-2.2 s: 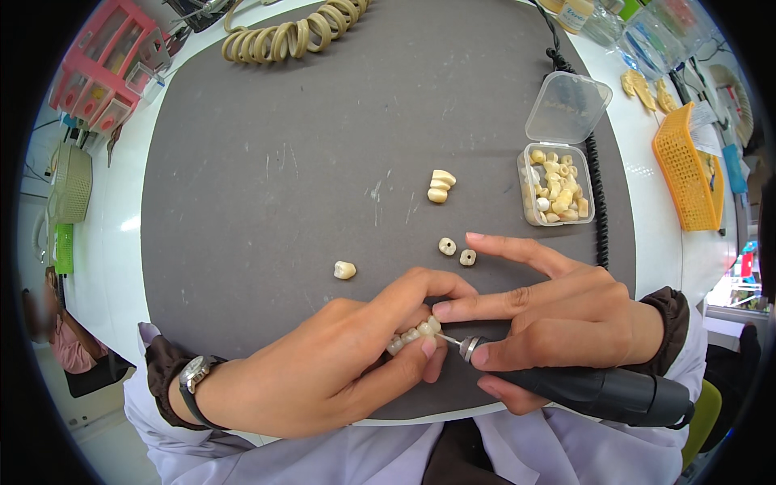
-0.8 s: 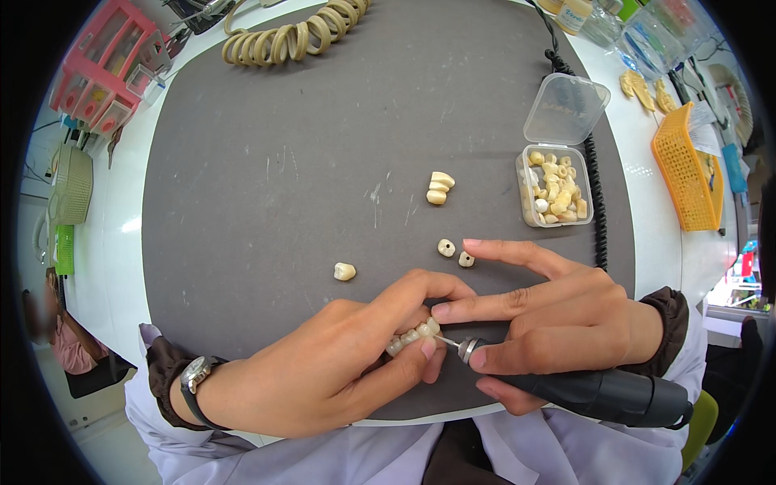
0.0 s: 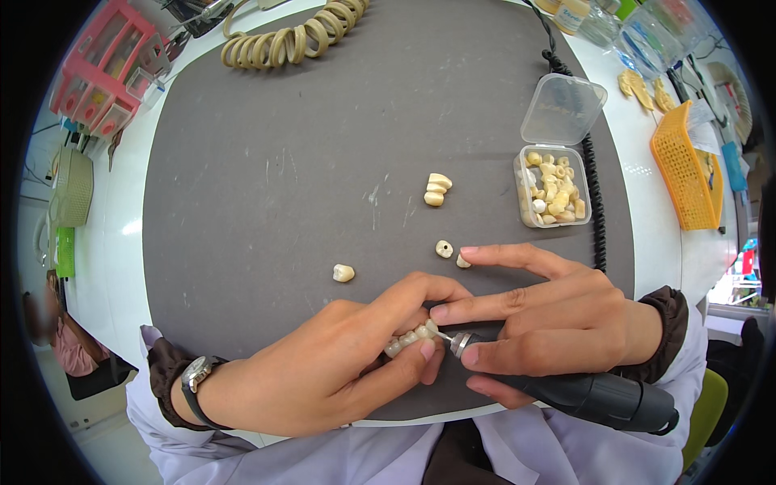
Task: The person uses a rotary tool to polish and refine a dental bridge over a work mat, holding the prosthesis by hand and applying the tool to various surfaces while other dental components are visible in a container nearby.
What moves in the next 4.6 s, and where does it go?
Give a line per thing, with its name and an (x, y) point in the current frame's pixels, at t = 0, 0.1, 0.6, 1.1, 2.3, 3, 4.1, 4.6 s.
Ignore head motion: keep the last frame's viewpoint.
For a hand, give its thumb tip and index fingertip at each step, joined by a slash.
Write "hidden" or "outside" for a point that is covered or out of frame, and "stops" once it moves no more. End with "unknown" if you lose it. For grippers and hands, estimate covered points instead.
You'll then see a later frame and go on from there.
black rotary tool: (566, 388) (566, 390) (552, 395) (576, 391) stops
right hand: (477, 369)/(476, 363) (477, 369)/(475, 364) (475, 366)/(481, 363) (485, 376)/(490, 372) (481, 382)/(485, 378) stops

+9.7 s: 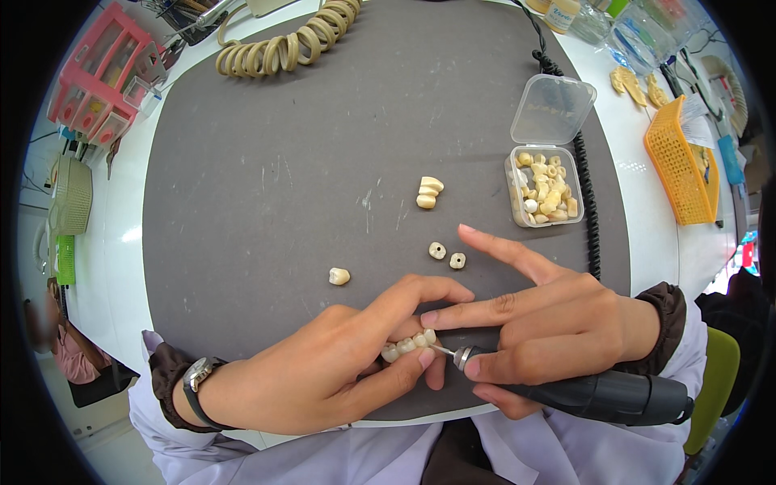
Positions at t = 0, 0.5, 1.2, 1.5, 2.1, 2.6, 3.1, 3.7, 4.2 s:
black rotary tool: (575, 390) (572, 390) (574, 391) (574, 391) (574, 391) (574, 390) (575, 385) (572, 375) (574, 370)
left hand: (429, 362)/(454, 291) (429, 361)/(454, 291) (430, 363)/(455, 292) (429, 360)/(454, 292) (429, 362)/(455, 293) (428, 363)/(453, 292) (433, 362)/(454, 291) (431, 360)/(457, 286) (439, 365)/(442, 346)
right hand: (483, 376)/(492, 379) (482, 375)/(490, 376) (481, 380)/(485, 380) (479, 378)/(483, 379) (480, 379)/(486, 381) (481, 378)/(486, 380) (480, 374)/(488, 376) (481, 366)/(488, 363) (483, 356)/(485, 350)

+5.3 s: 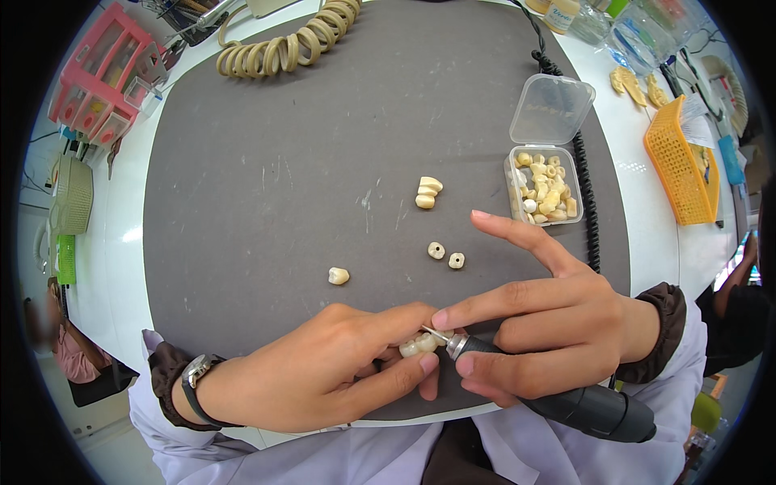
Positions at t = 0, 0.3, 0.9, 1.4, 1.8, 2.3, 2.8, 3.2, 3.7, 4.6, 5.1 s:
black rotary tool: (550, 394) (555, 391) (566, 395) (575, 397) (574, 396) (574, 394) (573, 397) (567, 395) (566, 395) (568, 395) hidden
left hand: (434, 365)/(448, 344) (434, 367)/(451, 344) (433, 365)/(454, 344) (431, 368)/(438, 358) unknown
right hand: (472, 369)/(488, 368) (474, 368)/(490, 367) (479, 377)/(496, 373) (486, 375)/(502, 377) (485, 371)/(503, 374) (484, 374)/(502, 377) (482, 374)/(499, 378) (476, 381)/(497, 374) (476, 377)/(491, 374) (476, 380)/(489, 374) unknown

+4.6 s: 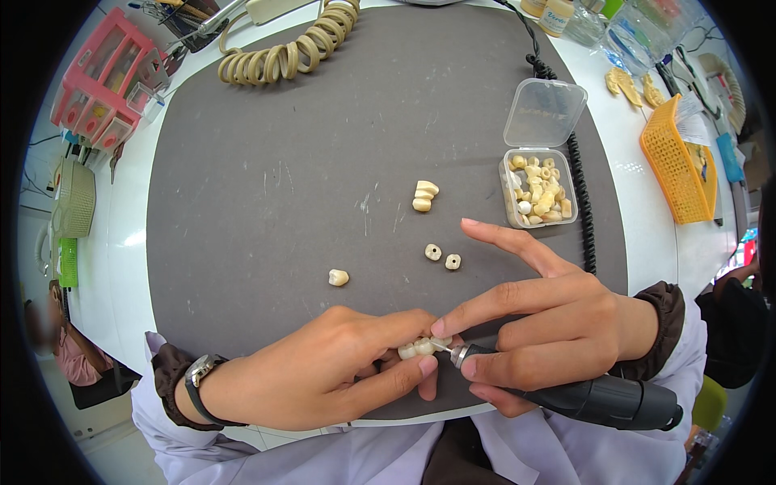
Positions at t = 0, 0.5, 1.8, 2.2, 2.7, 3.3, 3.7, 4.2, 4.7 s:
left hand: (435, 369)/(445, 354) (434, 368)/(445, 353) (434, 368)/(444, 352) (429, 368)/(433, 364) (431, 364)/(434, 365) (430, 364)/(437, 363) (430, 364)/(434, 364) (436, 367)/(443, 354) (430, 368)/(433, 362)

